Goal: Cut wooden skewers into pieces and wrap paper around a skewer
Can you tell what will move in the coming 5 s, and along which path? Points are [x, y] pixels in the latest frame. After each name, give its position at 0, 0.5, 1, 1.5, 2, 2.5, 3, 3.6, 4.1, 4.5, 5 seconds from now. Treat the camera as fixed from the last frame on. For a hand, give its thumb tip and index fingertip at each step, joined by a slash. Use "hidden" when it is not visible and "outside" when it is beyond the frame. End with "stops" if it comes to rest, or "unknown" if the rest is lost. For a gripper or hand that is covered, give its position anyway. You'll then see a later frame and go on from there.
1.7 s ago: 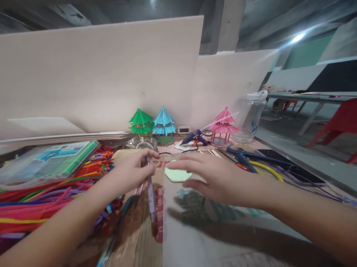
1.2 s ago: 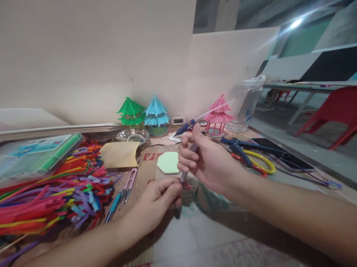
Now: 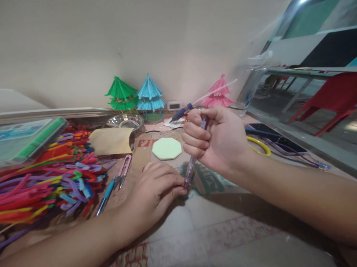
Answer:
translucent purple pen: [195, 152] [195, 151] [195, 151] [195, 151] [195, 152] [193, 151] [212, 117] [200, 142] [205, 156] [206, 162] [217, 144]
wooden skewer: hidden hidden hidden hidden hidden hidden hidden [187, 141] [172, 164] [178, 171] [188, 146]
pale green octagonal base: [167, 148] [167, 148] [167, 148] [167, 148] [167, 148] [167, 148] [158, 144] [151, 142] stops
left hand: [187, 186]/[186, 191] [186, 186]/[186, 189] [186, 186]/[186, 190] [186, 186]/[186, 190] [186, 186]/[186, 189] [186, 183]/[183, 188] [168, 170]/[169, 157] [178, 188]/[175, 192] [161, 163]/[165, 163] [158, 159]/[162, 164] [177, 173]/[184, 167]
right hand: [195, 104]/[207, 121] [195, 108]/[206, 121] [196, 103]/[207, 122] [196, 107]/[207, 121] [196, 108]/[208, 121] [194, 98]/[193, 129] [189, 108]/[178, 124] [197, 146]/[193, 143] [180, 164]/[185, 158] [178, 170]/[184, 162] [186, 145]/[196, 138]

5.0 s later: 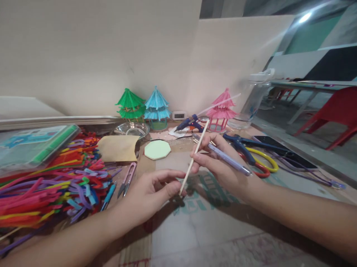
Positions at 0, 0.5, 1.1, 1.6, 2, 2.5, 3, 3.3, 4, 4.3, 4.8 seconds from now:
translucent purple pen: [224, 157] [199, 174] [197, 176] [198, 180] stops
wooden skewer: [194, 157] [179, 168] [180, 175] [179, 176] stops
left hand: [183, 184]/[190, 178] [168, 169]/[173, 168] [170, 203]/[181, 198] [161, 213]/[180, 194] [161, 211]/[178, 194] [162, 212]/[180, 192] [162, 211]/[179, 194] [162, 209]/[177, 194] [163, 209]/[178, 197] stops
right hand: [193, 156]/[203, 150] [186, 172]/[181, 169] [185, 171]/[183, 174] [187, 175]/[182, 177] [187, 175]/[180, 177] stops

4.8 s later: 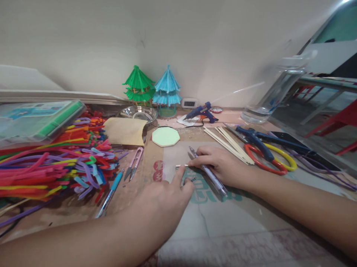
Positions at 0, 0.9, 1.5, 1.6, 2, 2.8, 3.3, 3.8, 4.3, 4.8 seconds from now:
translucent purple pen: [208, 171] [217, 160] [218, 163] [218, 163] [219, 164] [258, 133] [246, 147] [243, 151] stops
wooden skewer: [186, 165] [199, 163] [196, 164] [195, 164] [196, 165] [207, 161] [204, 161] stops
left hand: [169, 193]/[183, 185] [162, 189]/[182, 185] [164, 189]/[183, 184] [167, 191]/[185, 183] [170, 193]/[185, 185] [166, 186]/[184, 182] [166, 185]/[182, 182] unknown
right hand: [196, 164]/[187, 167] [203, 161]/[201, 164] [203, 163]/[204, 167] [203, 163]/[203, 167] [201, 164]/[204, 170] [222, 131]/[210, 137] [214, 146]/[222, 154] [213, 151]/[223, 158] stops

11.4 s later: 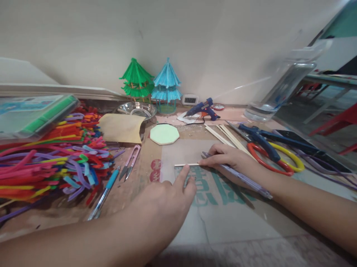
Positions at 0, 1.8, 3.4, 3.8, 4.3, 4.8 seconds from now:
translucent purple pen: [237, 174] [305, 78] hidden hidden [158, 152] [208, 146]
wooden skewer: [195, 165] [185, 92] [121, 4] outside [159, 35] [189, 132]
tan paper sheet: [120, 128] [120, 128] hidden [135, 109] [135, 108] [135, 106]
left hand: [169, 198]/[191, 182] [162, 110]/[160, 116] [97, 41]/[113, 72] [111, 37]/[118, 59] [143, 65]/[149, 87] [184, 140]/[188, 148]
right hand: [202, 163]/[203, 166] [275, 82]/[251, 87] unknown

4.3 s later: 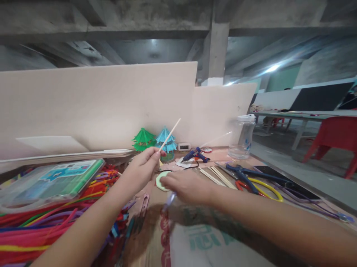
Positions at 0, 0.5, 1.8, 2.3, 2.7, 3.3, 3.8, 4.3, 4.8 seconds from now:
translucent purple pen: [171, 198] [206, 190] [197, 189] [197, 195] [197, 187] [196, 189] [196, 207] [197, 189] hidden
wooden skewer: [168, 137] [191, 180] [188, 181] [191, 175] [189, 180] [189, 179] [193, 177] [189, 180] [192, 178]
left hand: [162, 151]/[164, 157] [188, 187]/[192, 193] [184, 189]/[188, 194] [184, 187]/[189, 193] [185, 187]/[189, 195] [185, 186]/[189, 194] [185, 187]/[190, 194] [185, 187]/[190, 193] [187, 188]/[191, 192]
right hand: [168, 186]/[159, 184] [195, 178]/[192, 171] [194, 184]/[190, 183] [192, 184]/[188, 183] [191, 183]/[188, 180] [192, 185]/[188, 183] [192, 188]/[189, 187] [194, 185]/[190, 181] unknown

